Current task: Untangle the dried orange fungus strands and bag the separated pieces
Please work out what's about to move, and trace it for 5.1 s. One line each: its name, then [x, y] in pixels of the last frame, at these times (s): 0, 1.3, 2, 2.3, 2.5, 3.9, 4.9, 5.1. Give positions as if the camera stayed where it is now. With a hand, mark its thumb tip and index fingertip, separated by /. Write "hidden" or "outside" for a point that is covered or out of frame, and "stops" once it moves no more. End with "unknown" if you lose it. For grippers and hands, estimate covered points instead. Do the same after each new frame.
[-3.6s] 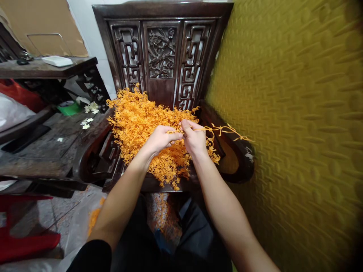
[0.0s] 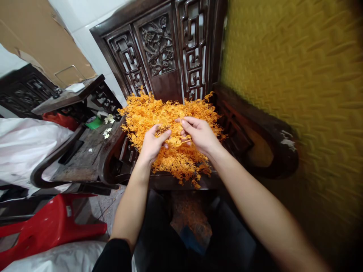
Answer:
orange branching strand: [178, 134] [203, 111] [210, 104] [207, 104] [203, 109] [198, 119] [179, 164] [192, 169]
left hand: [173, 130]/[169, 128] [180, 134]/[173, 135] [194, 148]/[186, 158] [187, 141]/[186, 149] [164, 126]/[161, 120] [185, 154]/[181, 144] [174, 144]/[171, 145] [177, 146]/[173, 146]
right hand: [179, 121]/[176, 124] [188, 115]/[183, 112] [211, 104]/[204, 99] [205, 106]/[200, 102] [189, 114]/[185, 112] [177, 135]/[181, 145] [176, 147]/[178, 142] [179, 146]/[178, 145]

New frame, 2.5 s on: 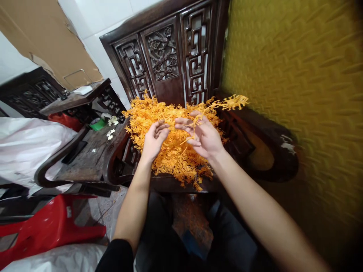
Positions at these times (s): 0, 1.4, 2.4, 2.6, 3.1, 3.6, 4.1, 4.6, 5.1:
orange branching strand: [207, 112] [202, 121] [182, 165] [195, 170] [200, 167] [244, 160] hidden hidden hidden
orange branching strand: hidden hidden hidden hidden hidden hidden hidden [203, 138] [193, 150]
left hand: [169, 128]/[165, 122] [189, 155]/[184, 146] [178, 145]/[175, 146] [181, 148]/[176, 147] [180, 164]/[175, 167] [151, 162]/[151, 169] [176, 153]/[176, 155] [182, 146]/[181, 145] [182, 145]/[180, 139]
right hand: [194, 117]/[189, 115] [182, 136]/[186, 146] [180, 148]/[182, 143] [182, 148]/[181, 146] [192, 157]/[189, 158] [227, 148]/[213, 146] [186, 149]/[187, 148] [197, 135]/[194, 133] [185, 138]/[188, 138]

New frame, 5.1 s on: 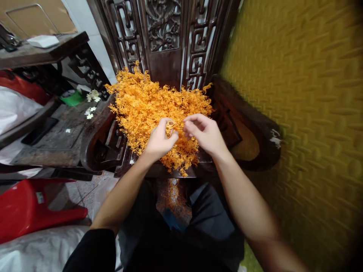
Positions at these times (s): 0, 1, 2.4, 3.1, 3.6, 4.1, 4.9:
orange branching strand: [188, 138] [211, 123] [179, 138] [188, 128] [182, 132] [184, 132] [188, 137]
left hand: [175, 131]/[173, 125] [173, 130]/[173, 128] [175, 119]/[178, 127] [164, 124]/[162, 126] [177, 131]/[176, 125] [180, 134]/[172, 132] [190, 134]/[177, 135]
right hand: [182, 124]/[183, 124] [201, 126]/[206, 136] [172, 141]/[176, 133] [185, 121]/[194, 113] [177, 132]/[181, 120] [177, 130]/[179, 123] [183, 117]/[189, 117]

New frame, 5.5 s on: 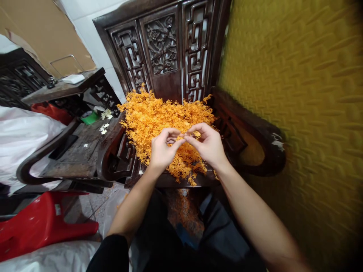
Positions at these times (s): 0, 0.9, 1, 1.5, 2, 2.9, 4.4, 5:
orange branching strand: [196, 139] [200, 147] [198, 146] [199, 153] [200, 156] [197, 158] [198, 143] [203, 151]
left hand: [187, 139]/[179, 134] [176, 136]/[176, 133] [173, 131]/[177, 134] [184, 138]/[180, 143] [185, 144]/[180, 145] [185, 147]/[183, 150] [190, 141]/[184, 142] [192, 146]/[188, 155]
right hand: [183, 137]/[188, 133] [188, 138]/[192, 137] [186, 140]/[189, 139] [185, 141]/[183, 144] [188, 143]/[184, 146] [186, 147]/[177, 135] [188, 135]/[197, 121] [196, 134]/[193, 132]

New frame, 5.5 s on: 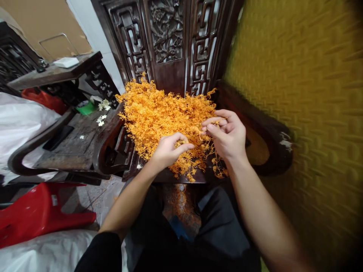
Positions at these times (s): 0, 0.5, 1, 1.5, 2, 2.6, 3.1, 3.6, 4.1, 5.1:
orange branching strand: [212, 148] [210, 151] [207, 155] [209, 158] [202, 145] [193, 175] [199, 193] [216, 164] [212, 162] [236, 6]
left hand: [193, 144]/[187, 145] [192, 143]/[189, 131] [180, 140]/[181, 139] [160, 125]/[161, 127] [188, 131]/[182, 135] [128, 137]/[129, 131] unknown
right hand: [206, 126]/[215, 115] [205, 129]/[209, 117] [188, 142]/[190, 139] [188, 144]/[198, 138] [187, 141]/[197, 135] [185, 182]/[182, 164] [214, 187]/[189, 157] [214, 161]/[219, 150] [207, 156]/[209, 155] [197, 43]/[198, 62]

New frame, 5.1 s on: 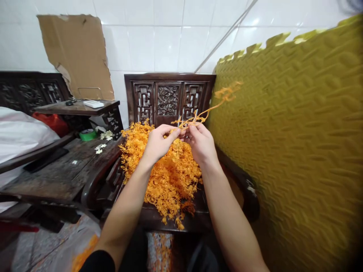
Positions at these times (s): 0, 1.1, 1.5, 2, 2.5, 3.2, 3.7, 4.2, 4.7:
orange branching strand: [204, 113] [199, 139] [216, 143] [226, 145] [235, 156] [214, 165] [219, 156] [220, 149] [215, 149]
left hand: [179, 130]/[181, 131] [170, 134]/[165, 135] [161, 129]/[160, 125] [167, 132]/[173, 140] [190, 154]/[185, 146] [180, 140]/[176, 142] [183, 146]/[175, 148] [175, 139]/[170, 142] [183, 137]/[178, 147]
right hand: [188, 121]/[188, 127] [163, 144]/[177, 145] [192, 135]/[197, 128] [192, 133]/[200, 123] [181, 142]/[187, 132] [174, 144]/[177, 144] [182, 145]/[185, 138] [195, 133]/[197, 130] [185, 142]/[188, 131]

